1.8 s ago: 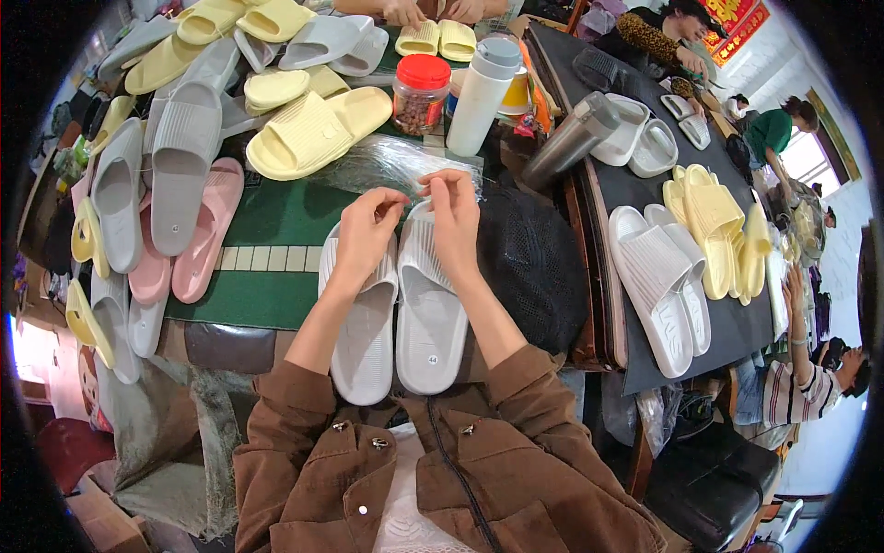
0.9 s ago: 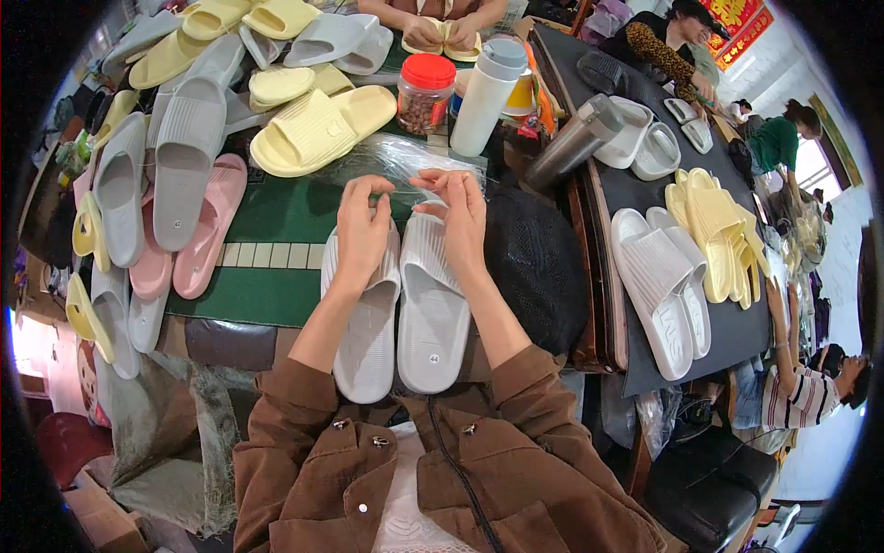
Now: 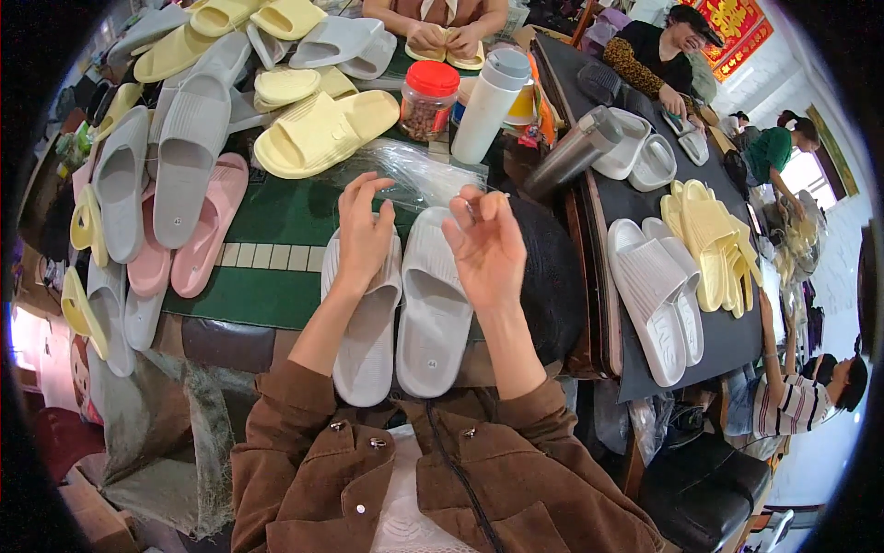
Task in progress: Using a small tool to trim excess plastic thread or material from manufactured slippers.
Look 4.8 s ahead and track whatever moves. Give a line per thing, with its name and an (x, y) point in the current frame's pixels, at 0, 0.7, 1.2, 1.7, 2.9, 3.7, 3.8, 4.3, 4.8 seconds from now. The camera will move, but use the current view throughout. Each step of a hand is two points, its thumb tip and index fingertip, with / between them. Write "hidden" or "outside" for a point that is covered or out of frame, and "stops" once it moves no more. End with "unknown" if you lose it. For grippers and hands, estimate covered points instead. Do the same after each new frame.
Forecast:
gray left slipper: (363, 328) (363, 328) (363, 328) (363, 328) (363, 328) (364, 299) (357, 300) (358, 297) (342, 286)
gray left slipper: (645, 297) (645, 297) (645, 297) (644, 292) (625, 310) (640, 307) stops
gray right slipper: (684, 286) (684, 286) (684, 286) (682, 277) (670, 289) (673, 278) stops
left hand: (387, 205)/(388, 184) (384, 200)/(390, 187) (384, 205)/(395, 193) (387, 205)/(397, 194) (378, 202)/(390, 190) (395, 347)/(411, 310) (402, 348)/(414, 305) (422, 333)/(416, 286) (408, 320)/(402, 277)
right hand: (506, 198)/(488, 217) (710, 354)/(686, 349) (750, 373)/(746, 358) (681, 301)/(695, 296) (659, 318)/(671, 307) (672, 323)/(677, 300) stops

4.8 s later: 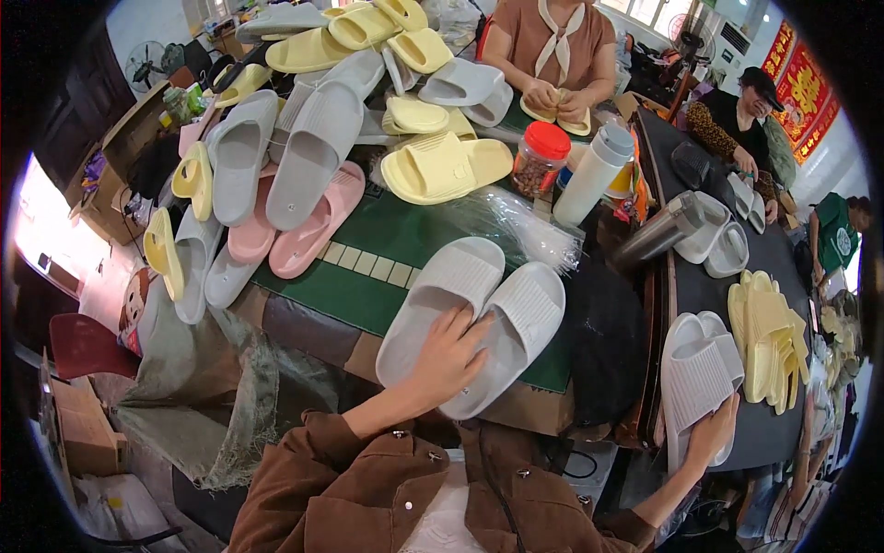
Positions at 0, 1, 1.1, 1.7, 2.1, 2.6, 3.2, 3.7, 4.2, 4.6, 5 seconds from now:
gray left slipper: (435, 310) (198, 105) (186, 106) (209, 128) (215, 135) stops
gray right slipper: (508, 337) (270, 80) (251, 86) (262, 111) stops
gray left slipper: (691, 384) (687, 386) (685, 386) (672, 389) (669, 389) (528, 338) (459, 329) (446, 321) (450, 326) stops
gray right slipper: (727, 362) (725, 367) (725, 368) (717, 371) (713, 377) (592, 287) (519, 321) (513, 331) (507, 346) stops
left hand: (485, 356)/(490, 316) (242, 96)/(231, 74) (235, 99)/(225, 79) (205, 121)/(203, 105) (224, 152)/(227, 123) (364, 265)/(381, 244) (446, 332)/(441, 274) (430, 306)/(437, 268) (447, 315)/(442, 272) (449, 315)/(454, 277) (444, 316)/(454, 278)
right hand: (716, 406)/(730, 387) (714, 407)/(728, 386) (713, 408)/(727, 387) (707, 397)/(714, 390) (698, 390)/(707, 396) (580, 341)/(590, 310) (492, 323)/(505, 320) (533, 328)/(550, 303) (544, 318)/(551, 302) (724, 336)/(650, 301) (574, 280)/(587, 263)

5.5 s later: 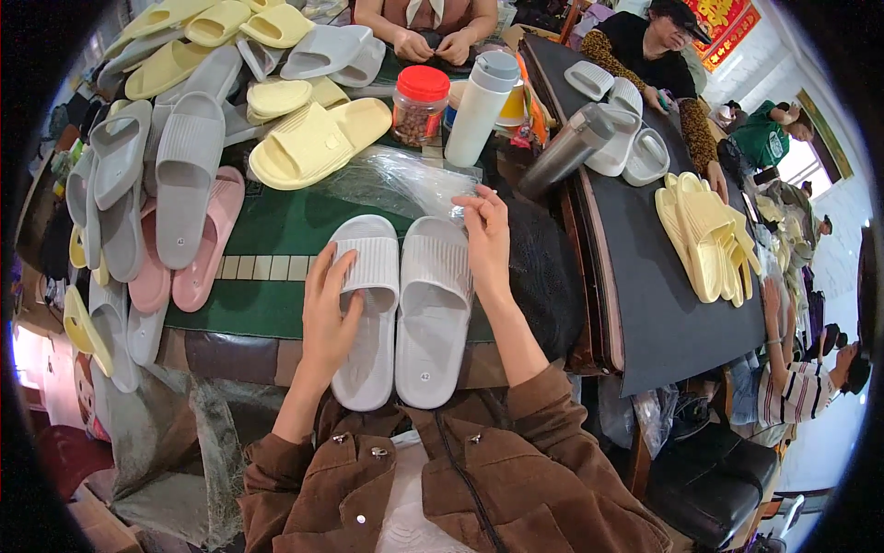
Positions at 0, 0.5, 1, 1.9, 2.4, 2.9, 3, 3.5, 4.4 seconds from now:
thin clear plastic tie: hidden hidden hidden (450, 291) (503, 289) (470, 307) (479, 305) (512, 287) (497, 303)
left hand: (354, 297)/(352, 254) (353, 296)/(351, 254) (353, 297)/(350, 255) (385, 311)/(398, 284) (312, 269)/(321, 245) (321, 279)/(336, 260) (341, 288)/(353, 269) (392, 353)/(416, 336) (231, 287)/(249, 274)
right hand: (469, 210)/(456, 203) (465, 196)/(453, 191) (461, 201)/(447, 193) (452, 287)/(432, 280) (493, 290)/(473, 294) (460, 310)/(435, 313) (467, 306)/(441, 307) (513, 284)/(489, 270) (511, 274)/(509, 261)

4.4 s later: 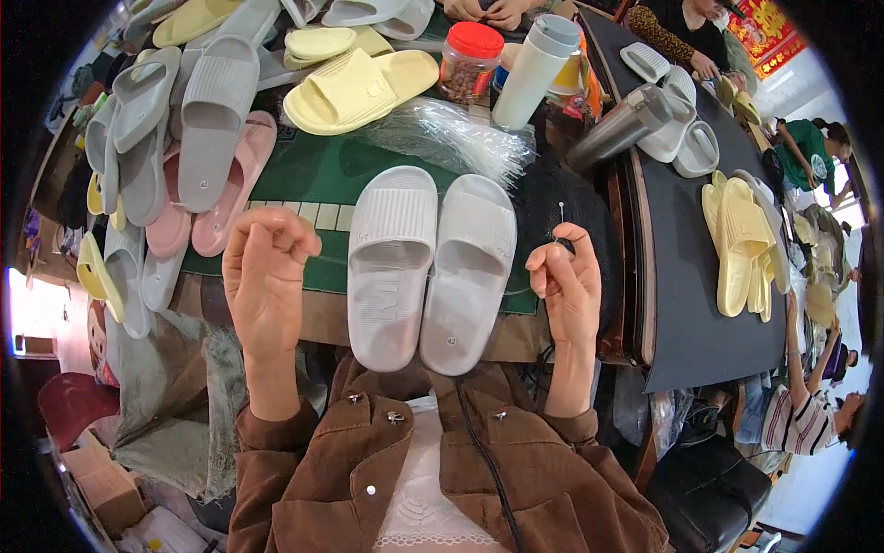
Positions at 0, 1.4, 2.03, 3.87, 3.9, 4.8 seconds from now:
thin clear plastic tie: (541, 274) hidden hidden (430, 177) (431, 177) (439, 166)
left hand: (254, 229)/(275, 215) (446, 302)/(411, 229) (443, 267)/(420, 247) (448, 259)/(420, 243) (448, 260)/(421, 244) (436, 176)/(439, 159)
right hand: (555, 245)/(553, 232) (445, 290)/(466, 245) (432, 286)/(458, 239) (432, 160)/(423, 162) (433, 159)/(424, 162) (447, 165)/(441, 166)

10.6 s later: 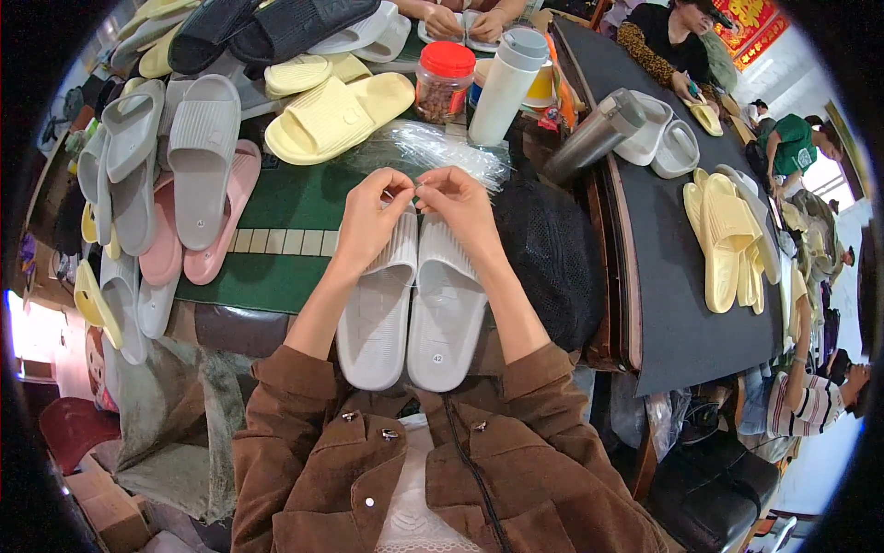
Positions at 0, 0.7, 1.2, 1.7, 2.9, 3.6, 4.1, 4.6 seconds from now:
left hand: (408, 192)/(406, 188) (409, 193)/(407, 188) (410, 193)/(409, 188) (409, 192)/(410, 188) (387, 179)/(392, 178) (378, 179)/(383, 158) (382, 180)/(388, 162) (374, 189)/(392, 165)
right hand: (421, 189)/(420, 183) (438, 174)/(436, 171) (431, 178)/(429, 178) (435, 175)/(429, 176) (471, 162)/(459, 165) (475, 162)/(464, 168) (452, 177)/(441, 184) (458, 211)/(446, 218)

